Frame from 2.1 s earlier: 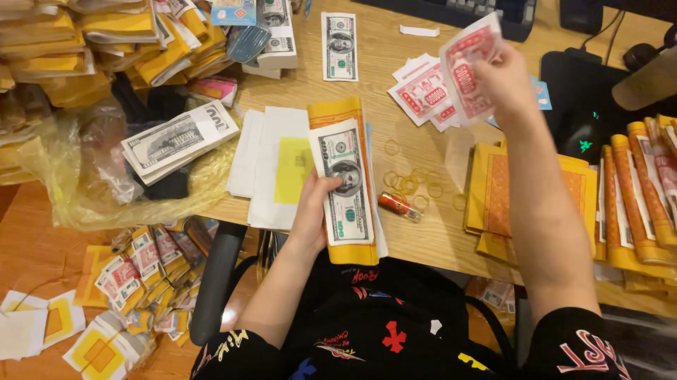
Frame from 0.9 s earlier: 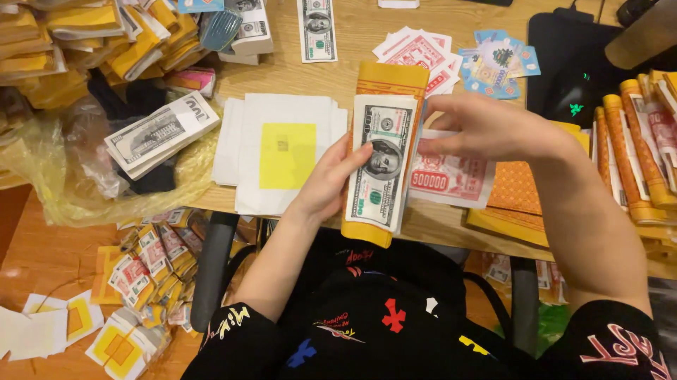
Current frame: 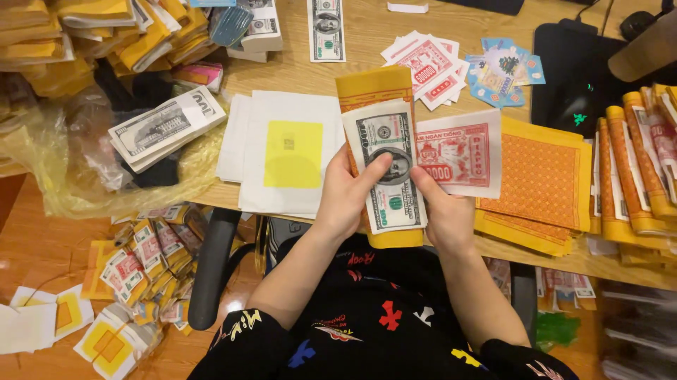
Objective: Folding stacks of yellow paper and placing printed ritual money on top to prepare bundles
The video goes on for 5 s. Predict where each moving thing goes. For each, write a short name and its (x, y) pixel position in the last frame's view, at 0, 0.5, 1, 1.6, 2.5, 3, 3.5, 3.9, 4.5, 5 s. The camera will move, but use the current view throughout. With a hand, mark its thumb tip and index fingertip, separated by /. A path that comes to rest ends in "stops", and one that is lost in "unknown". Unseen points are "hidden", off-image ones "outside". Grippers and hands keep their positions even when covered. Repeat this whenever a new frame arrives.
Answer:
folded yellow paper bundle with dollar note: (383, 156) (396, 162) (400, 187) (379, 191) (400, 185) (414, 150) (434, 161) (434, 145) (338, 152) (28, 297)
red 500000 ritual note: (455, 155) (403, 176) (407, 195) (387, 193) (410, 196) (416, 189) (423, 181) (429, 175) (340, 179) (28, 290)
thin yellow rubber band: hidden hidden hidden (429, 163) (466, 179) hidden hidden hidden hidden hidden
left hand: (388, 157)/(380, 136) (393, 152)/(380, 124) (399, 186)/(393, 163) (381, 180)/(381, 161) (405, 182)/(402, 161) (441, 191)/(430, 184) (354, 164)/(387, 138) (416, 161)/(406, 132) (303, 180)/(303, 171) outside/(6, 275)
right hand: (405, 170)/(430, 144) (412, 184)/(408, 147) (424, 170)/(413, 165) (426, 161)/(428, 155) (457, 181)/(458, 147) (437, 174)/(446, 173) (430, 163)/(450, 155) (435, 156)/(454, 133) (361, 177)/(375, 162) (337, 265)/(323, 251)

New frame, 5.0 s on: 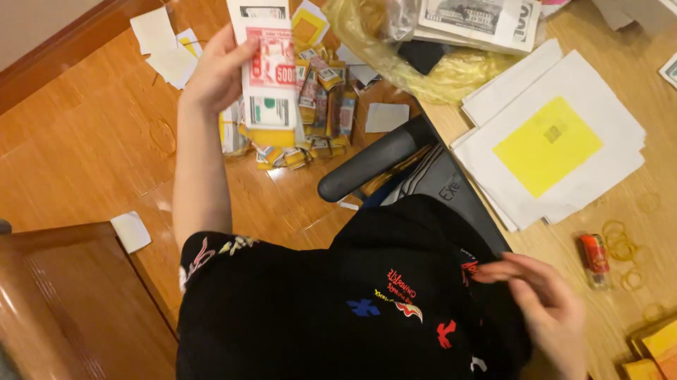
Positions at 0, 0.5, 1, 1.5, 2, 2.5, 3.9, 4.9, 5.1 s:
white paper sheets with yellow square: (548, 146) (548, 146) (548, 146) (602, 176) outside hidden hidden hidden hidden
yellow paper stack with orange pattern: outside outside outside outside outside (659, 287) (637, 358) outside outside
left hand: (259, 44)/(266, 31) (485, 72)/(495, 67) (553, 139)/(561, 66) (606, 136)/(614, 124) (663, 237)/outside outside (621, 268)/outside outside outside
right hand: (514, 281)/(507, 255) outside outside outside outside outside outside outside outside

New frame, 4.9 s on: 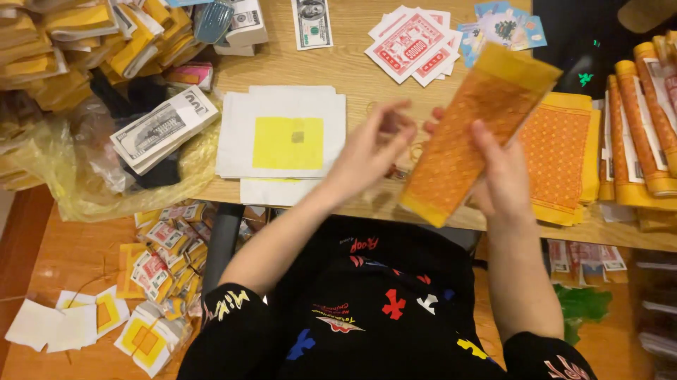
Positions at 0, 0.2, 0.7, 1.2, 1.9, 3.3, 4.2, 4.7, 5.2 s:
yellow paper stack with orange pattern: (479, 135) (545, 127) (553, 123) (518, 108) (494, 84) (363, 97) (321, 91) (321, 93) (343, 75)
single hundred-dollar ritual note: (311, 19) (311, 19) (321, 26) (407, 19) (480, 98) (354, 90) (307, 95) (302, 86) (327, 78)
red 500000 ritual note: (406, 44) (406, 44) (406, 44) (406, 44) (406, 44) (406, 44) (406, 44) (394, 37) (404, 47)
left hand: (415, 136)/(409, 103) (337, 38)/(333, 34) (318, 35)/(289, 11) (402, 28)/(407, 28) (471, 93)/(446, 38) (359, 104)/(358, 84) (318, 102)/(316, 79) (316, 100)/(318, 83) (344, 89)/(337, 75)
right hand: (466, 116)/(465, 101) (550, 113)/(538, 94) (562, 105)/(552, 92) (530, 92)/(546, 73) (493, 76)/(515, 43) (524, 19)/(525, 24) (427, 39)/(422, 33) (425, 46)/(413, 33) (373, 87)/(375, 72)

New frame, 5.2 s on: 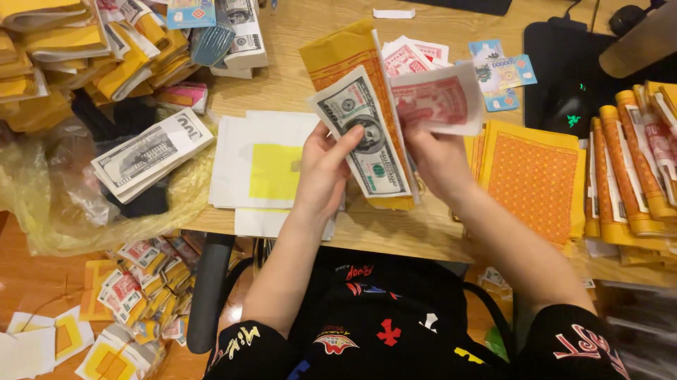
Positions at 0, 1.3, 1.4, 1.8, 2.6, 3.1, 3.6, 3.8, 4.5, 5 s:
yellow paper stack with orange pattern: (360, 114) (391, 162) (388, 162) (391, 172) (359, 188) (383, 199) (385, 204) (383, 211) (405, 192) (424, 178)
single hundred-dollar ritual note: (362, 133) (384, 180) (383, 189) (385, 194) (359, 197) (379, 206) (379, 207) (377, 218) (399, 210) hidden
red 500000 ritual note: (436, 101) (410, 190) (403, 190) (400, 194) (372, 195) (392, 203) (391, 204) (391, 216) (415, 217) (424, 207)
thin yellow rubber band: hidden hidden hidden hidden (396, 178) (406, 182) (418, 187) (424, 189) (460, 202) hidden
left hand: (360, 129)/(352, 112) (386, 168)/(379, 140) (383, 161)/(372, 126) (394, 172)/(382, 151) (347, 168)/(345, 145) (375, 173)/(381, 163) (377, 175)/(383, 169) (379, 184)/(383, 176) (397, 196)/(390, 175) (433, 214)/(419, 205)
right hand: (391, 129)/(394, 115) (402, 193)/(421, 146) (391, 194)/(414, 142) (419, 179)/(414, 156) (402, 176)/(401, 174) (410, 179)/(405, 164) (410, 179)/(406, 165) (429, 197)/(414, 175) (434, 219)/(444, 176) (432, 196)/(450, 194)

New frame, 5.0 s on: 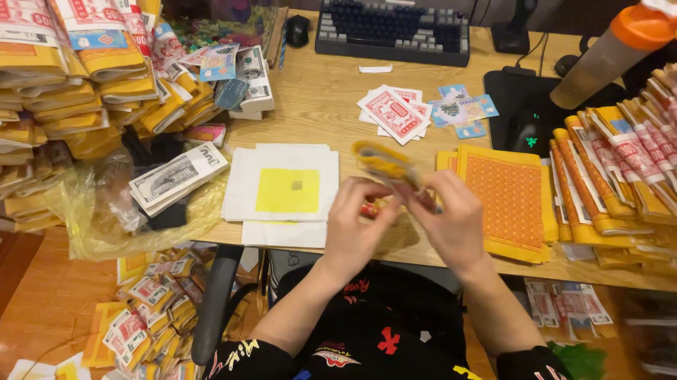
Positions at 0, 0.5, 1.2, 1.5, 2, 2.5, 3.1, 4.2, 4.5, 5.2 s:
yellow paper stack with orange pattern: (391, 174) (378, 187) (433, 150) (429, 153) (421, 155) (394, 153) (362, 156) (83, 319) hidden hidden
single hundred-dollar ritual note: hidden hidden (423, 171) (420, 173) (411, 171) (395, 176) (367, 174) (85, 322) hidden hidden
red 500000 ritual note: (388, 190) (389, 167) (423, 172) (424, 172) (417, 165) (403, 174) (376, 172) (81, 313) hidden hidden
banded stack of hundred-dollar ritual notes: (186, 191) (186, 191) (186, 191) (186, 191) (186, 191) (186, 191) (186, 191) (186, 191) (186, 191) (213, 181)
left hand: (400, 201)/(388, 194) (347, 186)/(371, 160) (399, 176)/(386, 137) (392, 166)/(389, 140) (383, 161)/(382, 143) (369, 159)/(374, 143) (314, 142)/(321, 133) (31, 337)/(16, 335) (210, 228)/(211, 219) (205, 186)/(201, 170)
right hand: (402, 191)/(414, 187) (399, 190)/(395, 177) (426, 151)/(445, 134) (429, 145)/(445, 129) (397, 169)/(404, 166) (421, 155)/(415, 162) (363, 203)/(367, 192) (418, 207)/(407, 202) (523, 192)/(515, 187) (507, 221)/(495, 213)

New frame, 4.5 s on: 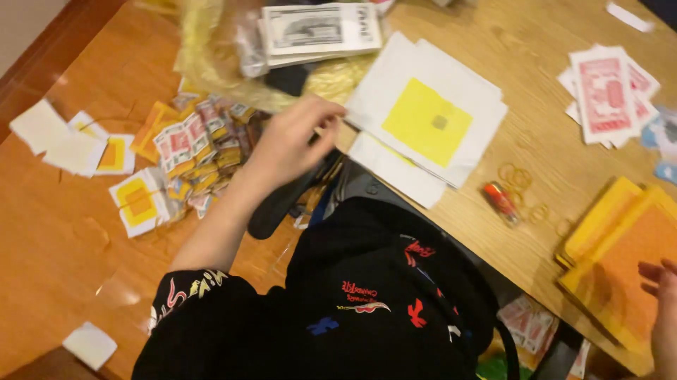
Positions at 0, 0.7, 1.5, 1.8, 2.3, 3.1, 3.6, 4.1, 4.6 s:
banded stack of hundred-dollar ritual notes: (320, 28) (329, 26) (433, 68) (534, 173) (464, 112) (224, 7) (542, 137) (635, 189) (621, 179)
banded stack of hundred-dollar ritual notes: (320, 56) (368, 68) (437, 85) (530, 183) (474, 167) (360, 49) (353, 66) stops
left hand: (337, 125)/(345, 116) (349, 65)/(355, 42) (436, 122)/(468, 41) (541, 217)/(551, 148) (492, 174)/(485, 113) (232, 47)/outside (522, 167)/(529, 137) (624, 225)/(652, 196) (605, 212)/(650, 163)
right hand: (674, 275)/(662, 260) (637, 296)/(627, 279) (598, 256)/(587, 242) (515, 227)/(583, 156) (481, 224)/(537, 155) (367, 86)/(401, 35) (506, 198)/(567, 143) (590, 233)/(659, 192) (553, 232)/(646, 187)

